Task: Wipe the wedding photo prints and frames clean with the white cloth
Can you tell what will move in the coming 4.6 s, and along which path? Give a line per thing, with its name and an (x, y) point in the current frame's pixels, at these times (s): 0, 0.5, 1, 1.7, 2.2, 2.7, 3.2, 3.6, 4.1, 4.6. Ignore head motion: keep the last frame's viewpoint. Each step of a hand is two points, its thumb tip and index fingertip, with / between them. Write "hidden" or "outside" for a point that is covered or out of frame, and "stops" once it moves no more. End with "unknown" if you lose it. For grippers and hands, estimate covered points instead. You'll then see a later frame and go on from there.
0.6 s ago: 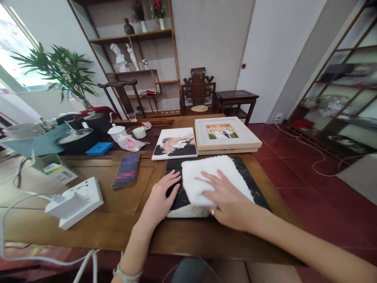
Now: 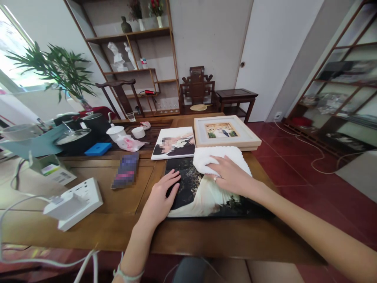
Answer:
white fluffy cloth: (221, 162) (207, 208) (216, 168) (238, 165) (246, 214) (233, 160) (233, 201) (238, 160) (223, 187) (222, 192)
right hand: (208, 174)/(202, 169) (215, 259)/(197, 247) (202, 167)/(197, 165) (229, 166)/(223, 160) (270, 260)/(247, 259) (228, 175)/(221, 171) (246, 243)/(226, 233) (230, 173)/(224, 169) (224, 221)/(212, 214) (214, 229)/(203, 219)

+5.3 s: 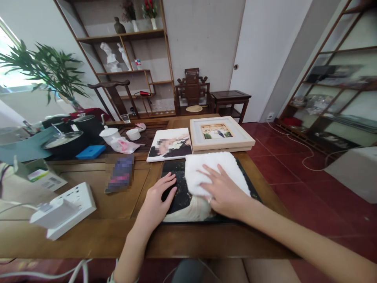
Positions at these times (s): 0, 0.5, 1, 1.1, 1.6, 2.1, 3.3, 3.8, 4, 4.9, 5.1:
white fluffy cloth: (214, 174) (208, 172) (204, 190) (198, 204) (215, 177) (190, 165) (234, 166) (238, 214) (233, 186) (232, 189) (227, 172)
left hand: (176, 187)/(180, 181) (175, 187)/(180, 181) (168, 183)/(174, 173) (166, 183)/(174, 173) (176, 187)/(178, 180) (176, 188)/(178, 183) (177, 188)/(178, 182) (176, 187)/(178, 180) (176, 188)/(179, 182) stops
right hand: (206, 198)/(196, 190) (204, 194)/(195, 187) (194, 225)/(185, 216) (194, 254)/(185, 241) (216, 199)/(209, 197) (178, 177)/(174, 173) (230, 180)/(222, 177) (250, 262)/(237, 261) (236, 214)/(227, 212) (235, 228)/(229, 225) (218, 195)/(217, 186)

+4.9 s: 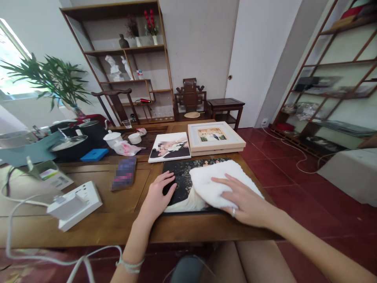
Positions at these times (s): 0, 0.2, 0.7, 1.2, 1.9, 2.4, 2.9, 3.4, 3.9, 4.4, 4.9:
white fluffy cloth: (223, 182) (219, 168) (218, 197) (211, 165) (224, 171) (201, 199) (188, 167) (217, 165) (221, 205) (228, 172) (217, 176)
right hand: (225, 214)/(221, 213) (211, 188)/(211, 181) (221, 228)/(209, 224) (201, 178)/(195, 173) (212, 181)/(204, 177) (206, 231)/(195, 227) (177, 168)/(175, 165) (211, 166)/(207, 160) (228, 241)/(220, 243) (222, 190)/(215, 188) (214, 197)/(212, 192)

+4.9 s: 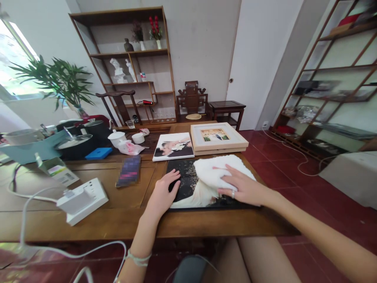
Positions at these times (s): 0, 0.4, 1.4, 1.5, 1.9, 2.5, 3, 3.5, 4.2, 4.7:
white fluffy cloth: (223, 172) (225, 180) (217, 199) (220, 203) (226, 163) (217, 200) (216, 163) (213, 180) (213, 204) (212, 163)
right hand: (220, 193)/(217, 188) (231, 205)/(218, 201) (225, 233)/(208, 228) (225, 241)/(207, 235) (219, 173)/(212, 168) (227, 238)/(207, 230) (212, 178)/(202, 174) (216, 205)/(205, 198) (221, 243)/(203, 237) (205, 176)/(196, 171)

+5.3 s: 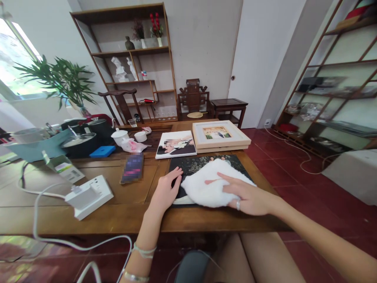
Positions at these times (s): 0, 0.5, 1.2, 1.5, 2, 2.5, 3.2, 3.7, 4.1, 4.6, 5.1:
white fluffy cloth: (216, 182) (192, 159) (234, 161) (237, 200) (226, 157) (228, 193) (215, 193) (221, 159) (213, 190) (233, 166) (208, 194)
right hand: (230, 203)/(217, 202) (185, 162)/(179, 159) (232, 169)/(226, 167) (249, 232)/(242, 234) (224, 160)/(218, 161) (238, 226)/(227, 226) (220, 224)/(204, 220) (214, 167)/(207, 166) (214, 223)/(200, 218) (218, 175)/(212, 171) (219, 225)/(207, 224)

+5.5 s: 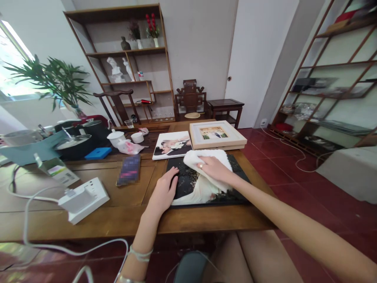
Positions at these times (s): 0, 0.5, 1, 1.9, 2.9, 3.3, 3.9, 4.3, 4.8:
white fluffy cloth: (209, 164) (215, 161) (215, 196) (227, 190) (218, 177) (195, 178) (213, 190) (262, 157) (255, 199)
large dark wedding photo print: (208, 179) (208, 179) (208, 179) (208, 179) (208, 179) (208, 178) (208, 185) (214, 146) (222, 168)
left hand: (177, 177)/(182, 172) (177, 178)/(181, 174) (177, 178)/(181, 175) (177, 179)/(181, 175) (178, 178)/(181, 175) (165, 168)/(169, 160) (149, 158)/(155, 152) (154, 165)/(150, 151) (179, 177)/(181, 174)
right hand: (197, 163)/(191, 164) (210, 162)/(204, 161) (224, 230)/(212, 230) (241, 217)/(230, 214) (216, 194)/(206, 190) (189, 202)/(182, 202) (204, 211)/(199, 214) (235, 173)/(240, 177) (255, 166)/(252, 161)

